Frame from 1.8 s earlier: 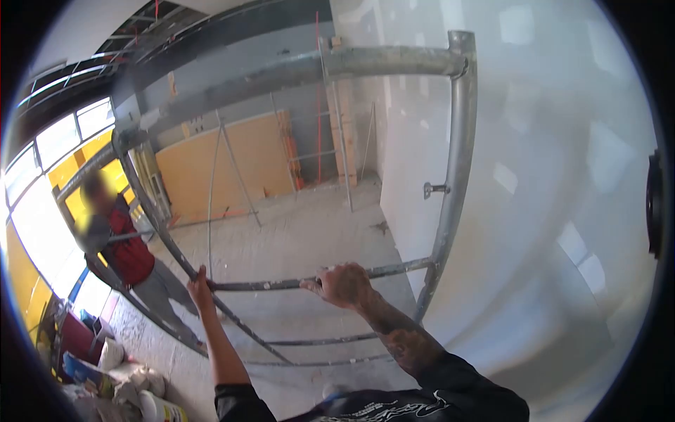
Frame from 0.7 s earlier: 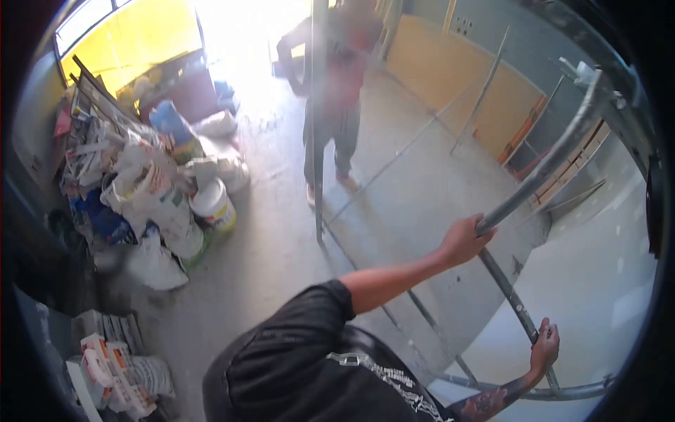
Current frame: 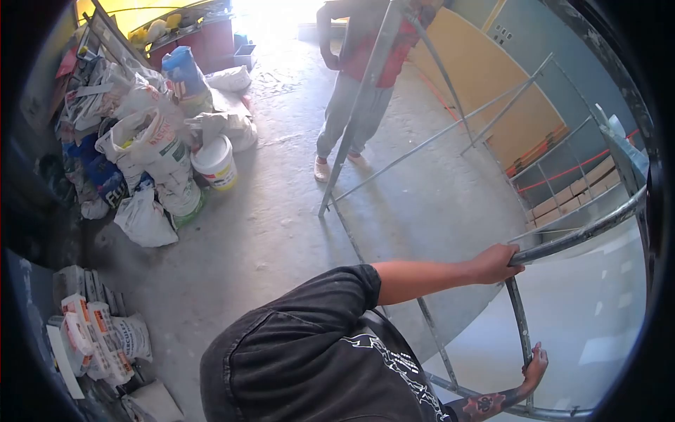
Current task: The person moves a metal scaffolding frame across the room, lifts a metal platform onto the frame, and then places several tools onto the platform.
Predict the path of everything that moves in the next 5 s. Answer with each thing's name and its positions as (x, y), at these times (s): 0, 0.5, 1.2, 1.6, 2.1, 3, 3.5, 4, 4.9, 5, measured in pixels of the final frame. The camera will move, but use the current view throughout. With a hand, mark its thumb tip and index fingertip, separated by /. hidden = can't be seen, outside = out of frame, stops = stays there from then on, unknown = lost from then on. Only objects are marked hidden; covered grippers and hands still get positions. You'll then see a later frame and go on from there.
metal scaffolding frame: (533, 254) (532, 254) (532, 251) (533, 250) (532, 251) (509, 262) (500, 251) (497, 247) (493, 256) (498, 242)
left hand: (521, 269)/(512, 263) (522, 269)/(512, 264) (523, 270)/(513, 265) (524, 271)/(513, 265) (525, 271)/(512, 265) (502, 266)/(488, 271) (497, 261)/(488, 271) (497, 264)/(484, 273) (504, 264)/(484, 275) (504, 263)/(482, 274)
right hand: (541, 344)/(534, 354) (540, 344)/(533, 355) (541, 343)/(533, 355) (542, 344)/(533, 354) (542, 345)/(533, 356) (551, 348)/(539, 357) (540, 416)/(543, 417) (464, 371)/(463, 369) (455, 353)/(445, 341) (455, 356)/(447, 343)

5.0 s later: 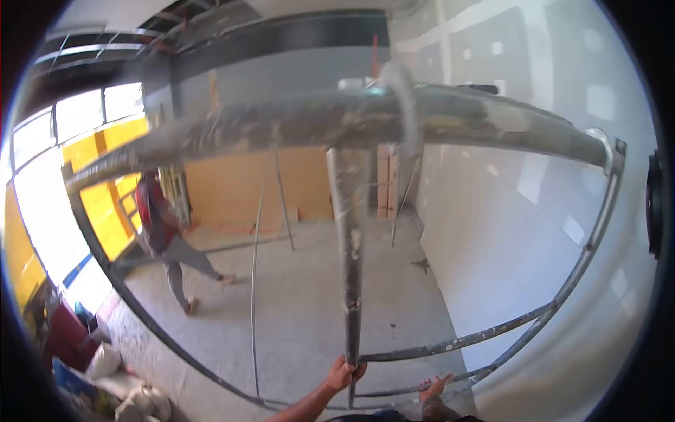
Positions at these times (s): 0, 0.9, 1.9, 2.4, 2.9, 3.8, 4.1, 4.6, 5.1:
metal scaffolding frame: (353, 316) (363, 320) (415, 329) (332, 334) (312, 345) stops

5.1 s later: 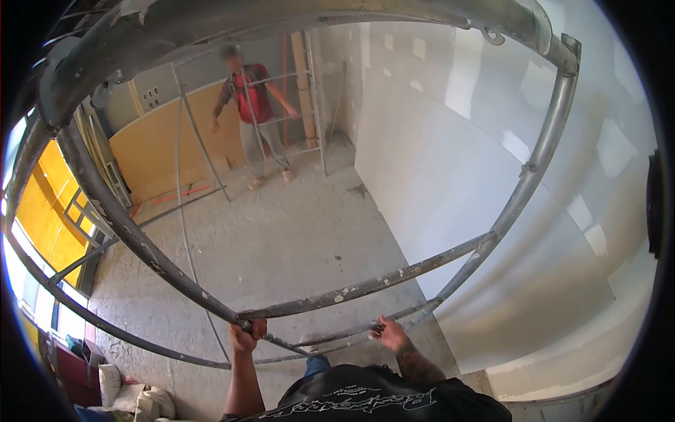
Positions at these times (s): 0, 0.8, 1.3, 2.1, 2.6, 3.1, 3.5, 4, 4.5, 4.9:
metal scaffolding frame: (213, 305) (214, 300) (216, 303) (216, 299) (218, 298) (233, 289) (239, 288) (219, 306) stops

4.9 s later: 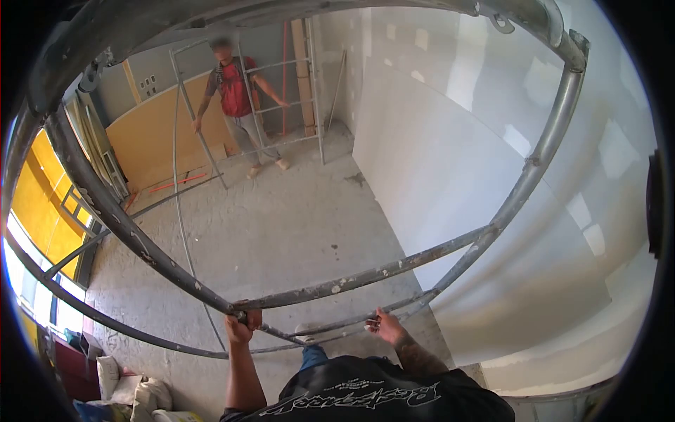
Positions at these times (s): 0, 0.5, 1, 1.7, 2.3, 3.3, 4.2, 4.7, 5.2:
metal scaffolding frame: (211, 299) (207, 296) (210, 296) (207, 296) (209, 294) (216, 288) (215, 290) (201, 288) (209, 296)

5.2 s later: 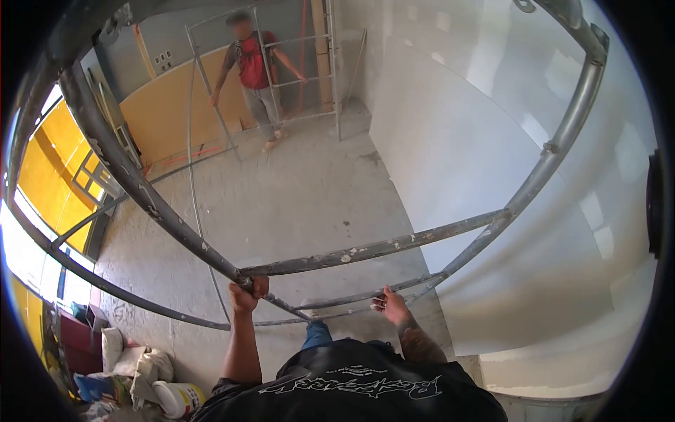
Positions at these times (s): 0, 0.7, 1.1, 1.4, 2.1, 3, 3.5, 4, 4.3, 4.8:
metal scaffolding frame: (217, 263) (243, 248) (241, 247) (255, 243) (255, 238) (205, 278) (212, 302) (209, 326) (216, 359) (205, 372)
left hand: (233, 290)/(255, 290) (230, 289)/(266, 268) (239, 294)/(268, 269) (236, 292)/(269, 276) (229, 288)/(256, 294) (228, 298)/(260, 301) (233, 325)/(264, 321) (238, 345)/(269, 336) (238, 371)/(269, 356) (254, 400)/(278, 381)
right hand: (387, 287)/(382, 293) (415, 273)/(398, 276) (414, 272)/(399, 276) (413, 273)/(396, 276) (411, 278)/(399, 285) (405, 276)/(397, 282) (402, 273)/(395, 281) (400, 271)/(397, 279) (399, 274)/(396, 282) (390, 282)/(389, 285)

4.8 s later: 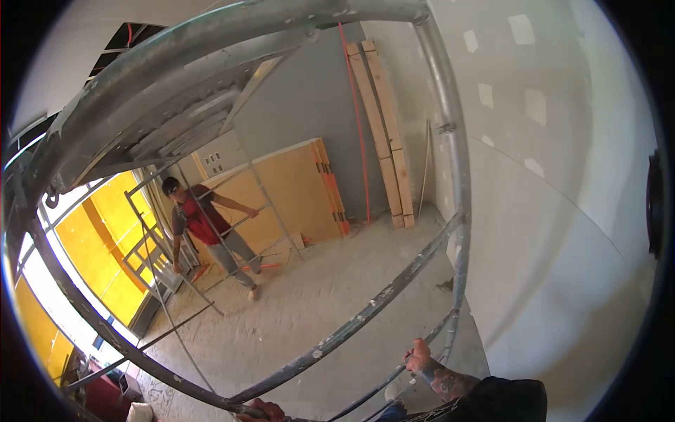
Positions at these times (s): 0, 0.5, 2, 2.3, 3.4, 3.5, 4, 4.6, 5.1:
metal scaffolding frame: (206, 397) (210, 405) hidden (275, 347) (314, 319) (316, 327) (318, 301) (351, 250) (351, 250)
left hand: (234, 417)/(268, 412) outside unknown

